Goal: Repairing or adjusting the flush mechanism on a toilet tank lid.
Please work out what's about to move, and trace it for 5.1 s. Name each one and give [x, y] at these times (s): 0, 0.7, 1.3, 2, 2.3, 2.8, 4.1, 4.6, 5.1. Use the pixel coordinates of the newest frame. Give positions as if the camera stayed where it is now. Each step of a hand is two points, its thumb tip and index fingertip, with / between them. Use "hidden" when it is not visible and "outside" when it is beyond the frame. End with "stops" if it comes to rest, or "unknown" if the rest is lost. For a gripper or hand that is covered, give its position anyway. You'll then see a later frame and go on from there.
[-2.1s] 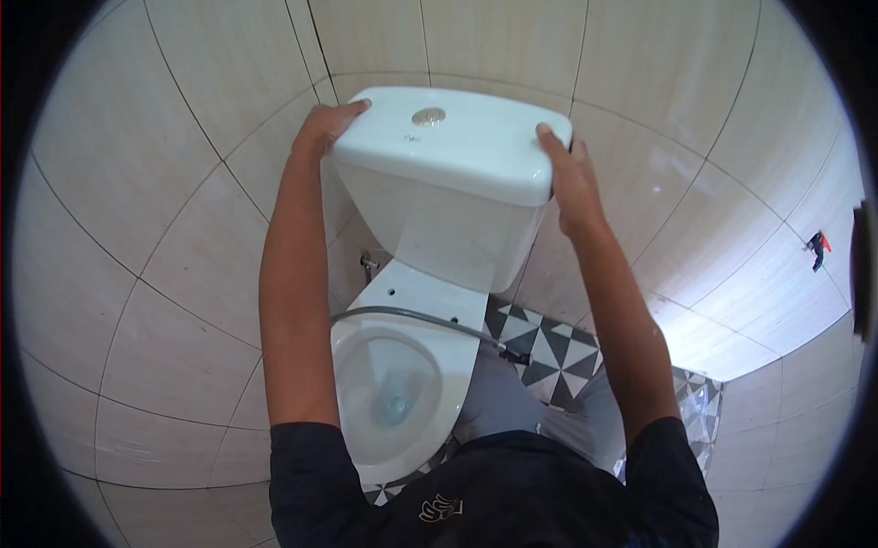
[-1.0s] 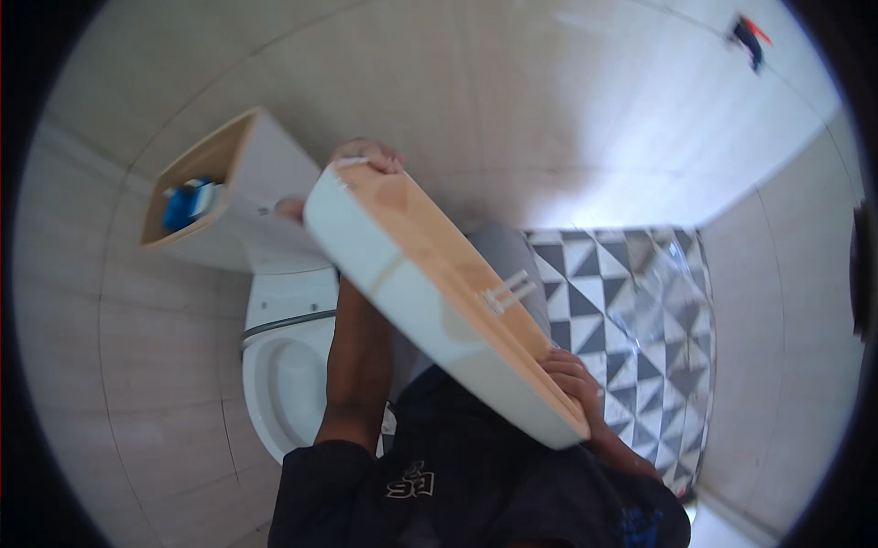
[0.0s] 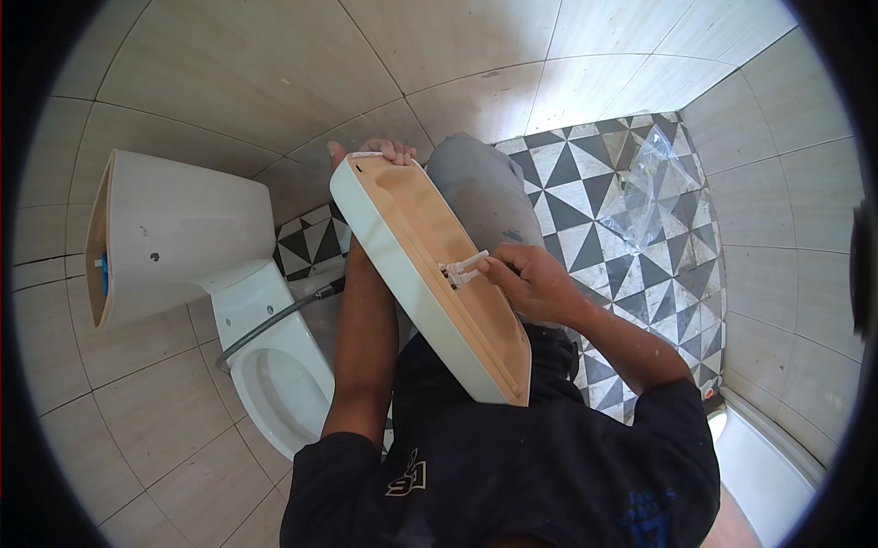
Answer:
left hand: [323, 144]/[388, 158] [332, 143]/[393, 160] [337, 139]/[397, 155] [341, 136]/[398, 155] [343, 136]/[401, 152] [343, 135]/[399, 152] [350, 132]/[405, 149] stops
right hand: [481, 264]/[501, 280] [490, 274]/[483, 265] [495, 268]/[500, 267] [491, 262]/[500, 261] [492, 256]/[504, 263] [489, 273]/[501, 269] [478, 245]/[493, 252] [483, 239]/[499, 248] [480, 238]/[495, 250]

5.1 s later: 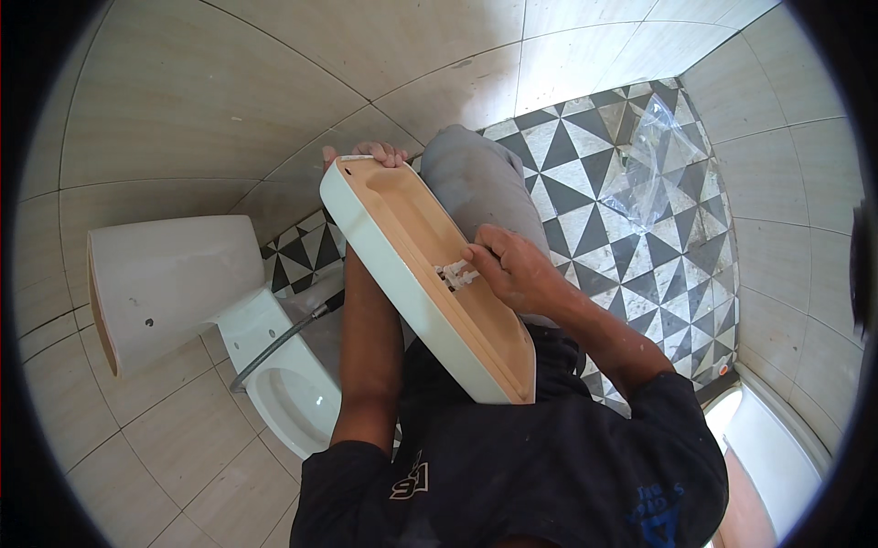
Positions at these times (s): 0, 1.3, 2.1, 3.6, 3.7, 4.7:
right hand: [467, 249]/[484, 258] [463, 267]/[476, 260] [467, 264]/[479, 258] [483, 264]/[493, 263] stops

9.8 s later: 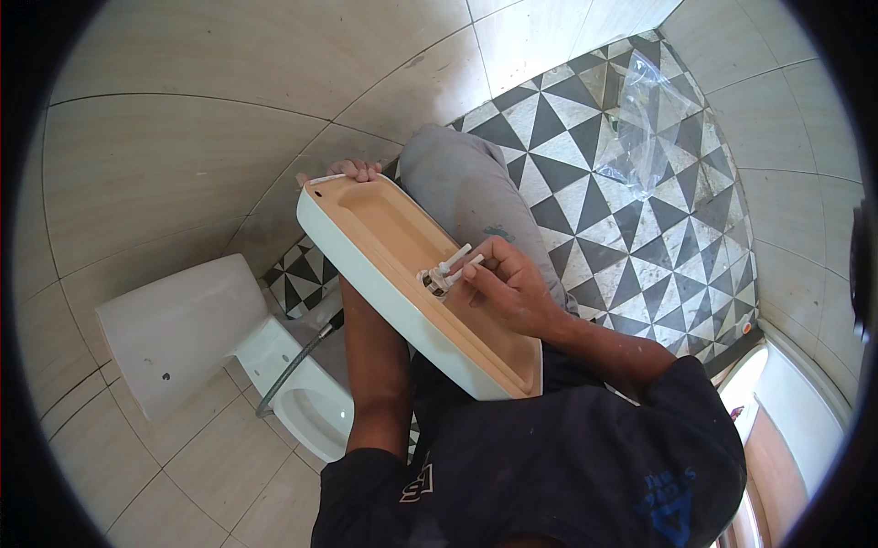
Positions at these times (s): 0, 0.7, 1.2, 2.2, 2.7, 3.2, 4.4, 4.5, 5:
right hand: [467, 266]/[471, 269] [468, 268]/[469, 267] [469, 267]/[467, 269] [470, 273]/[465, 269] [471, 270]/[464, 271] [471, 270]/[462, 271] [460, 287]/[456, 272] [455, 291]/[453, 275] [452, 285]/[455, 278]

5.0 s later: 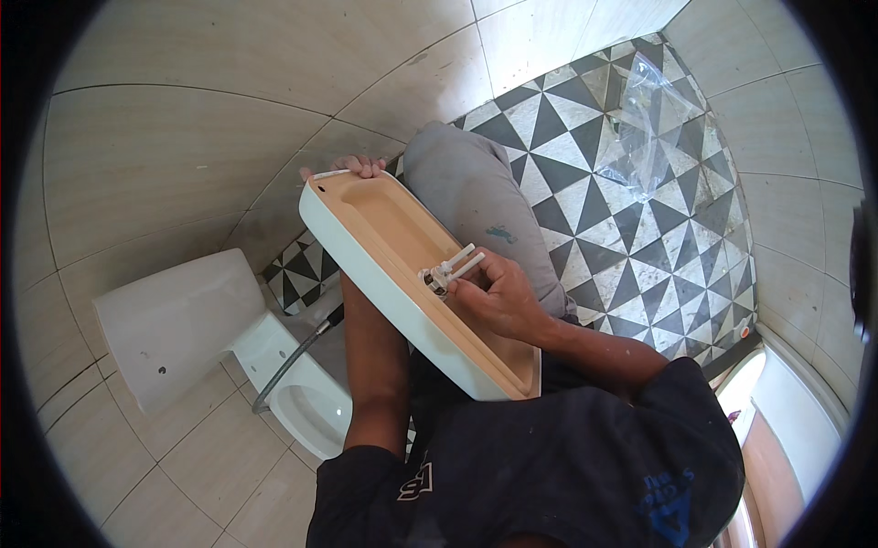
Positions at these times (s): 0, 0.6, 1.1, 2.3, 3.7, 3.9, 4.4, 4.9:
right hand: [452, 283]/[455, 276] [451, 285]/[449, 272] [449, 284]/[453, 274] [453, 286]/[449, 275] [463, 259]/[455, 250] [464, 250]/[458, 255] [458, 265]/[456, 245] [459, 252]/[465, 249]

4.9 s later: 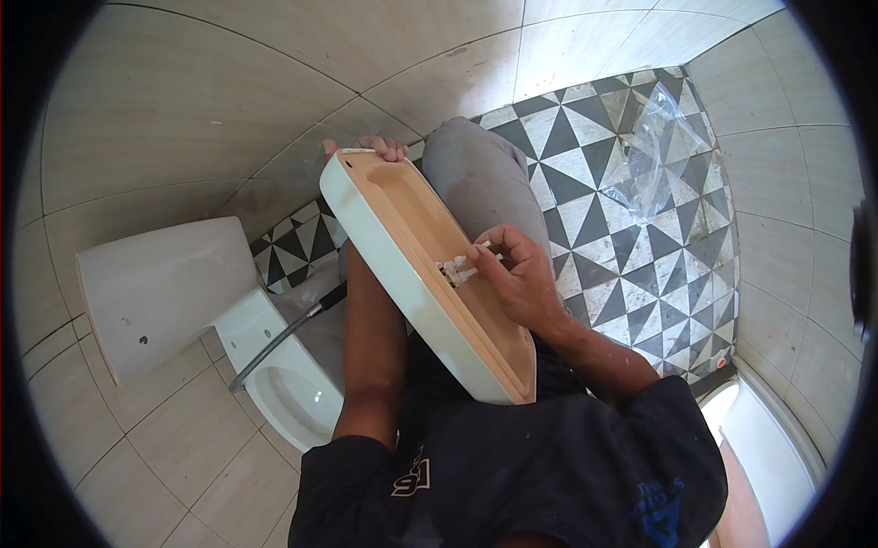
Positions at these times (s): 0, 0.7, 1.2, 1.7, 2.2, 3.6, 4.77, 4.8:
white ceramic toilet tank lid: [429, 275] [438, 270] [454, 257] [438, 270] [435, 275] [435, 282] [489, 305] [492, 305]
white flush button push rods: [465, 266] [476, 258] [491, 245] [474, 256] [472, 262] [467, 269] [508, 307] [509, 308]
left hand: [320, 141]/[379, 154] [327, 136]/[382, 148] [347, 129]/[389, 143] [329, 139]/[381, 154] [324, 142]/[382, 155] [320, 148]/[377, 163] [323, 283]/[366, 297] [331, 290]/[373, 300]
right hand: [471, 251]/[476, 249] [472, 247]/[475, 249] [490, 233]/[486, 239] [475, 239]/[476, 245] [478, 241]/[479, 239] [484, 258]/[469, 251] [545, 274]/[564, 244] [546, 273]/[564, 242]

